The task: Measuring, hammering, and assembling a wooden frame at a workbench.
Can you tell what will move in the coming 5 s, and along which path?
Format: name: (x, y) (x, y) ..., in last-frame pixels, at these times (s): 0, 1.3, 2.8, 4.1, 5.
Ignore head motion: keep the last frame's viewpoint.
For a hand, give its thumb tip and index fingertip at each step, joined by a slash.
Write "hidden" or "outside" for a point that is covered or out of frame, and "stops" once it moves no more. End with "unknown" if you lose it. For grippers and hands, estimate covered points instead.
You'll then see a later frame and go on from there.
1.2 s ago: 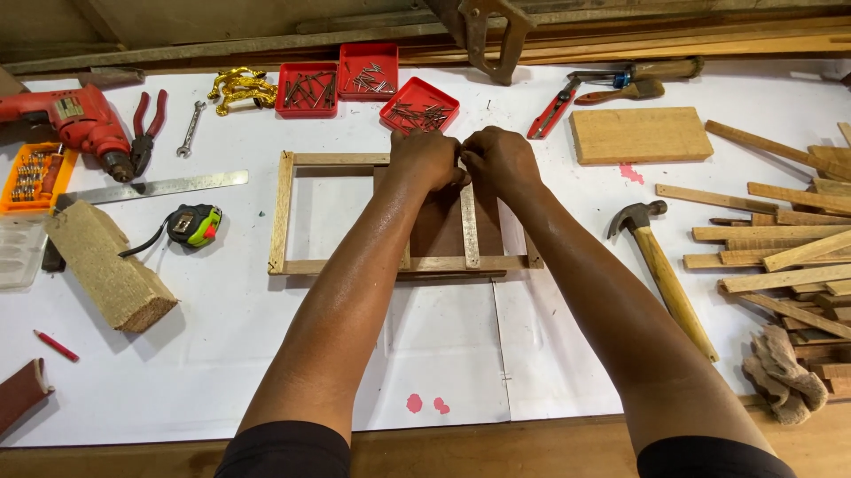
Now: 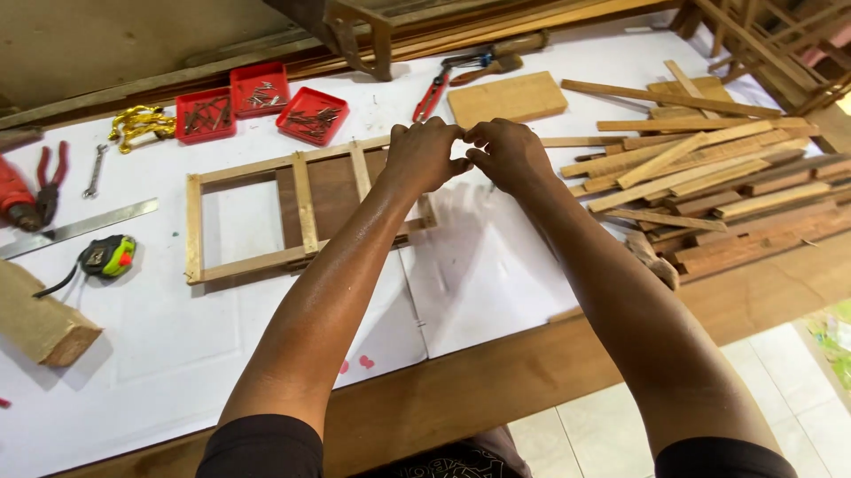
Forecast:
claw hammer with wooden handle: hidden (428, 141) (364, 126) (365, 126) (362, 119)
left hand: (469, 168)/(463, 141) (410, 135)/(403, 114) (359, 163)/(347, 142) stops
right hand: (470, 155)/(469, 140) (435, 161)/(436, 132) (367, 138)/(364, 114) (369, 136)/(367, 122) (364, 130)/(364, 116)

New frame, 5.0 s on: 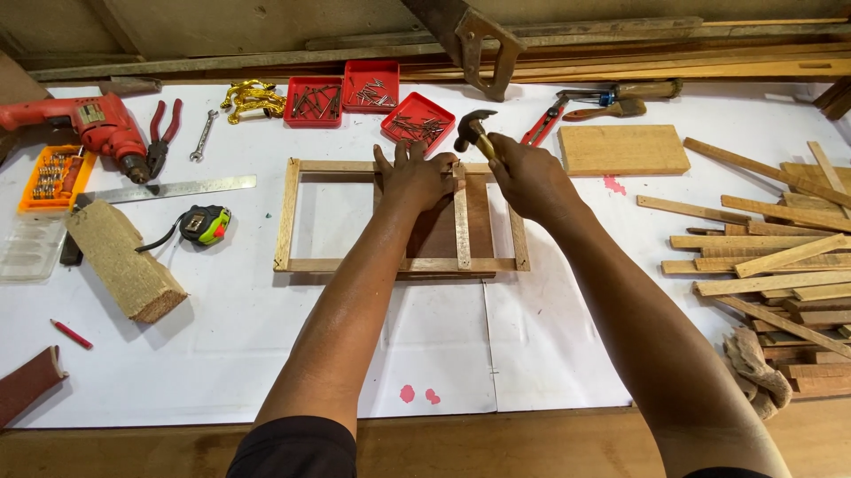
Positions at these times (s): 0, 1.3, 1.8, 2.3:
claw hammer with wooden handle: (488, 149) (486, 159) (485, 162) (506, 158)
right hand: (489, 161)/(490, 145) (487, 169)/(490, 159) (487, 167)/(488, 148) (510, 175)/(515, 153)

